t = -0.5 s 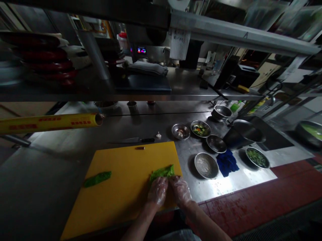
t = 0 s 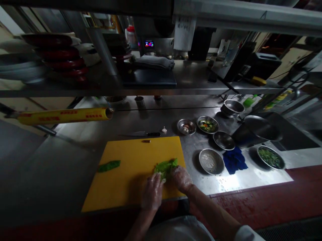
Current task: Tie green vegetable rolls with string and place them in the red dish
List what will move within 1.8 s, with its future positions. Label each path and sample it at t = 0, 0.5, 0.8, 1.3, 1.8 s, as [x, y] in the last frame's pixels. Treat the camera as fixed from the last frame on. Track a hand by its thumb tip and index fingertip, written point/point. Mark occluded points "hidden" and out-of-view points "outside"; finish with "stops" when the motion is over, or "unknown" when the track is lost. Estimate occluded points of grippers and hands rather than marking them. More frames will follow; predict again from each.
left hand: [162, 181]/[163, 175] [163, 174]/[162, 178] [160, 176]/[164, 177] stops

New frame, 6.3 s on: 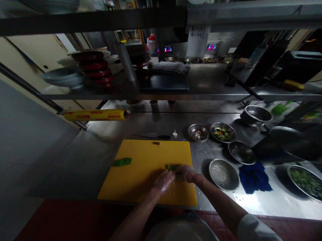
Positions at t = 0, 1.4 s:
right hand: [176, 177]/[177, 177] [182, 175]/[178, 173]

